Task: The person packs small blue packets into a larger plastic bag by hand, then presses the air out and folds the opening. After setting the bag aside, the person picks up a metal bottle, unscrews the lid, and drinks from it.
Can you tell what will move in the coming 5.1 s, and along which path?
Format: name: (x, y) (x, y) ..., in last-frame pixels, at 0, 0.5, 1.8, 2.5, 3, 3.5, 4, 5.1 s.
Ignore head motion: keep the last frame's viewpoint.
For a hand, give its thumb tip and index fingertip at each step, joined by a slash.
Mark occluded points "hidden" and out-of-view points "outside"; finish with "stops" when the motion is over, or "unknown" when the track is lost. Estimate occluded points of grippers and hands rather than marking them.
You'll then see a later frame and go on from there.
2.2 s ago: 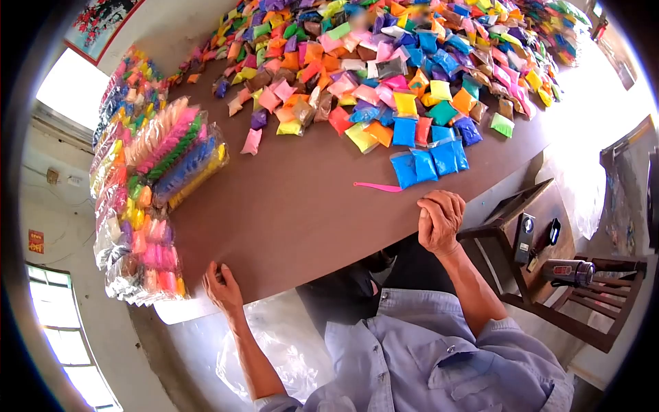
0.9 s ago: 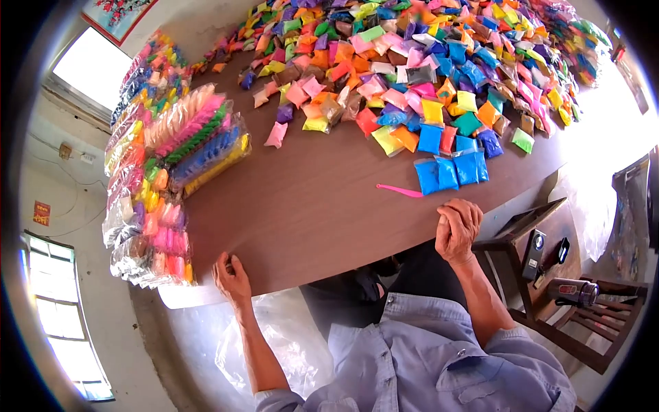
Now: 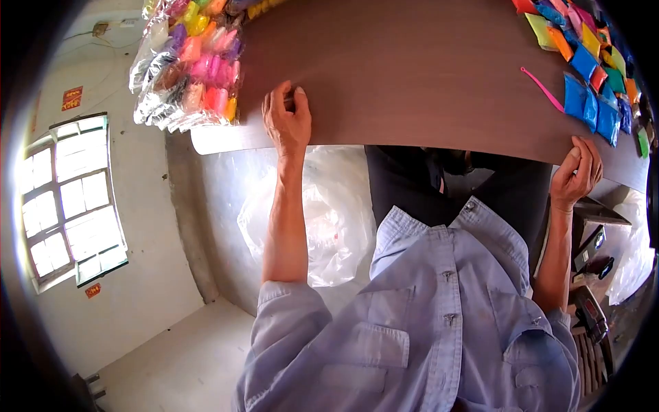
steel bottle with purple collar: (587, 311) (587, 311) (587, 311) (587, 311) (587, 311) (587, 311) (589, 315) (605, 280)
metal bottle lid: (597, 330) (597, 330) (597, 330) (597, 330) (597, 330) (597, 330) (596, 328) (628, 296)
left hand: (298, 90)/(290, 84) (297, 90)/(288, 83) (289, 91)/(281, 85) (289, 91)/(282, 84) (289, 90)/(283, 83) (299, 83)/(299, 80) (593, 112)/(603, 100) unknown
right hand: (577, 146)/(575, 135) (577, 147)/(576, 138) (576, 149)/(577, 142) (578, 152)/(582, 142) (576, 152)/(583, 144) (600, 251)/(606, 252) (596, 304)/(588, 327) (597, 263)/(625, 267)

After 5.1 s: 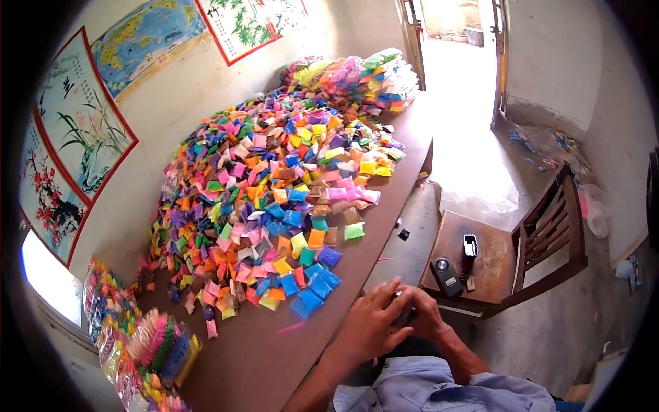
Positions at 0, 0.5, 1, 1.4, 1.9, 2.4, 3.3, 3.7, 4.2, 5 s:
steel bottle with purple collar: (406, 312) (375, 317) (373, 321) (373, 327) (365, 327) (359, 323) (356, 356) (352, 349) (340, 343) (373, 344)
metal bottle lid: (396, 304) (354, 321) (351, 325) (347, 331) (336, 331) (285, 327) (319, 349) stops
left hand: (407, 327)/(410, 290) (378, 330)/(349, 311) (370, 332)/(355, 302) (364, 345)/(358, 311) (352, 336)/(336, 313) (303, 321)/(290, 309) (312, 347)/(319, 333) (313, 348)/(322, 332) (312, 350)/(320, 333) (315, 345)/(322, 334)
right hand: (389, 323)/(400, 291) (367, 333)/(368, 302) (366, 339)/(363, 307) (366, 342)/(362, 308) (362, 345)/(353, 312) (355, 343)/(353, 307) (350, 355)/(335, 328) (348, 356)/(335, 332) (334, 354)/(333, 337) (353, 352)/(347, 301)

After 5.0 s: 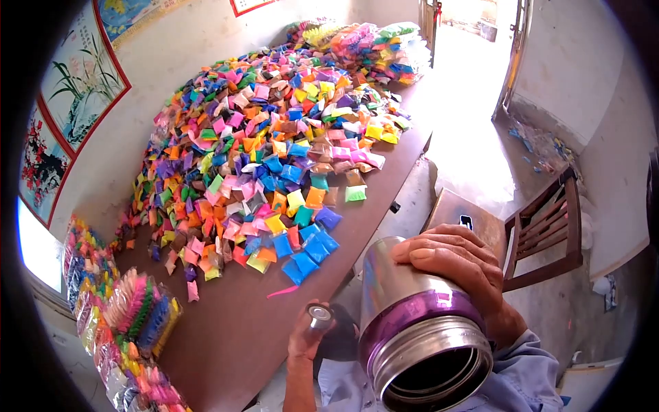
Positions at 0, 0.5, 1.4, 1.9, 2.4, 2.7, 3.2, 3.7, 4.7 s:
steel bottle with purple collar: (417, 314) (409, 314) (393, 313) (387, 307) (392, 305) (392, 303) (391, 295) (392, 299) (385, 304)
right hand: (394, 325)/(405, 260) (391, 325)/(402, 259) (391, 311)/(388, 276) (394, 311)/(392, 278) (393, 309)/(410, 286) (401, 310)/(415, 288) (405, 312)/(422, 285) (393, 298)/(391, 260) (386, 306)/(382, 271)

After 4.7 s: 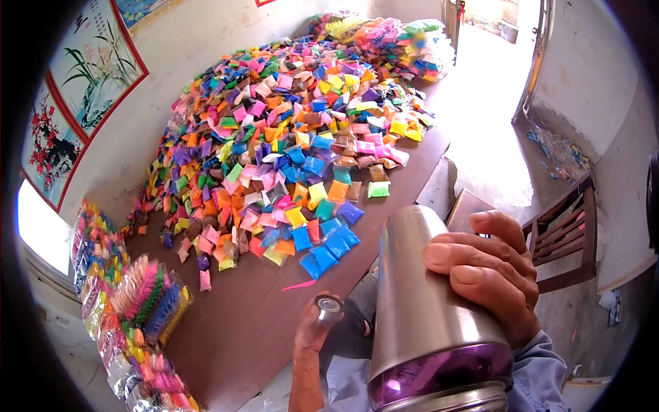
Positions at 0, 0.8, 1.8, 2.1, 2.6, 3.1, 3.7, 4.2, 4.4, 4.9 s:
steel bottle with purple collar: (430, 309) (430, 314) (437, 309) (444, 308) (447, 303) (432, 305) (437, 308) (440, 310) stops
right hand: (427, 310)/(433, 275) (438, 312)/(461, 289) (448, 318)/(475, 297) (459, 322)/(489, 297) (459, 318)/(494, 293) (425, 301)/(434, 267) (430, 303)/(443, 271) (438, 310)/(456, 278) (446, 307)/(471, 286) (449, 312)/(479, 289)

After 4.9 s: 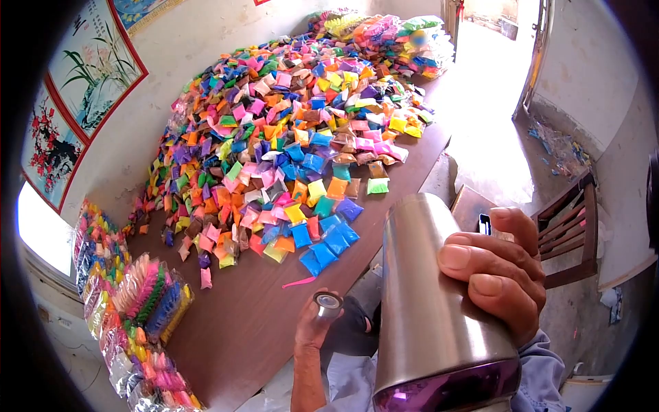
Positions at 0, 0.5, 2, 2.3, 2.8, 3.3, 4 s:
steel bottle with purple collar: (436, 305) (439, 307) (414, 286) (396, 275) (410, 274) (418, 274) (490, 245)
metal bottle lid: hidden hidden (337, 298) (367, 274) (417, 263) (457, 253) (495, 231)
right hand: (443, 307)/(472, 284) (447, 316)/(483, 288) (403, 298)/(418, 251) (386, 301)/(401, 255) (389, 301)/(399, 261) (392, 298)/(407, 261) (462, 258)/(490, 238)

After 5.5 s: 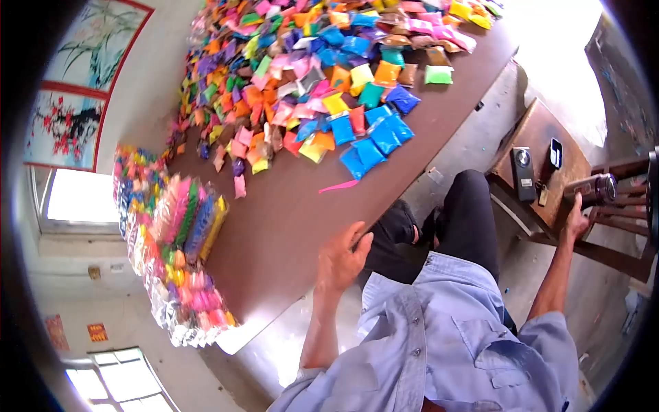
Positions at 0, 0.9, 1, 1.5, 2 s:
pink plastic sculpting tool: (339, 186) (312, 212) (296, 225) (269, 257) (272, 258)
small blue packet: (354, 163) (354, 163) (352, 164) (291, 226) (293, 226)
small blue packet: (369, 153) (369, 153) (365, 149) (301, 212) (311, 204)
left hand: (369, 237)/(361, 225) (314, 219)/(308, 209) (297, 232)/(291, 224) (269, 262)/(263, 258) (271, 262)/(266, 263)
right hand: (579, 193)/(593, 203) (367, 187)/(359, 167) (367, 188)/(359, 168) (312, 245)/(299, 235) (325, 207)/(316, 203)

